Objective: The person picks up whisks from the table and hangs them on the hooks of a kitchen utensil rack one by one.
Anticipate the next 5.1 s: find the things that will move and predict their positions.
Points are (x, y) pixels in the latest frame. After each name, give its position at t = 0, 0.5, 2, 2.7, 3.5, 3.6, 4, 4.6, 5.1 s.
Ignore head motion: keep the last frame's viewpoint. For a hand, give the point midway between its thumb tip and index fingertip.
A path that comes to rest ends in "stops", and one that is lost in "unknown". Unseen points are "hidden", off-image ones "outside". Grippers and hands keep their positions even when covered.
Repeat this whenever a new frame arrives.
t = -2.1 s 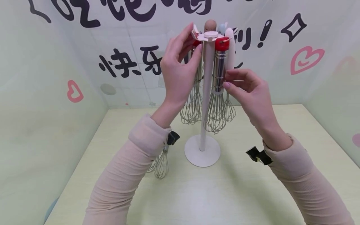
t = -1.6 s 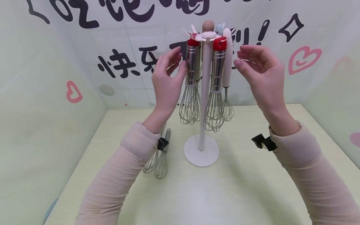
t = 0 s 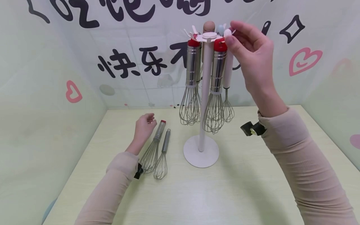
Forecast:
large steel whisk with red cap: (154, 144) (154, 144) (157, 139) (154, 129) (154, 104) (154, 102) (158, 102) (159, 101) (166, 92)
left hand: (150, 117) (151, 125) (153, 132) (147, 117) (148, 92) (150, 90) (157, 89) (160, 89) (163, 81)
right hand: (223, 32) (222, 33) (221, 36) (219, 37) (214, 36) (213, 36) (216, 32) (222, 26) (221, 27)

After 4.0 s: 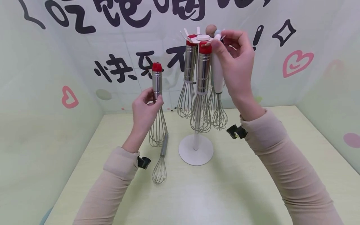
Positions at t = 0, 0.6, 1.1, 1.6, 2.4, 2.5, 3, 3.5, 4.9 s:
large steel whisk with red cap: (158, 103) (161, 103) (163, 95) (167, 91) (168, 83) (167, 82) (166, 77) (168, 76) (149, 68)
left hand: (155, 93) (158, 92) (161, 85) (166, 80) (167, 70) (165, 68) (162, 66) (164, 63) (156, 57)
right hand: (211, 36) (217, 31) (215, 32) (215, 31) (210, 35) (208, 36) (207, 36) stops

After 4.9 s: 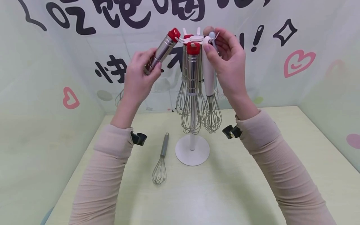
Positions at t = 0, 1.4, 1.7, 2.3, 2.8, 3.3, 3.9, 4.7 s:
large steel whisk with red cap: (147, 69) (174, 80) (176, 79) stops
left hand: (154, 57) (173, 71) (173, 76) (161, 79) (155, 99) (155, 119) (158, 133) (162, 140)

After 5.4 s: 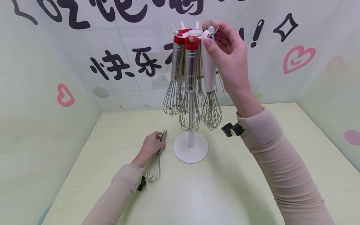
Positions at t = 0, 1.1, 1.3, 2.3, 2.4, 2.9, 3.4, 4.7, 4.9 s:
small steel whisk: (158, 155) (152, 134) (150, 125) (151, 91) (151, 87) (156, 77) (157, 74) (168, 76) (168, 76)
left hand: (158, 138) (149, 119) (146, 111) (146, 75) (146, 72) (153, 61) (156, 56) (166, 59) (166, 59)
right hand: (203, 34) (202, 34) (201, 34) (197, 34) (196, 34) (195, 35) stops

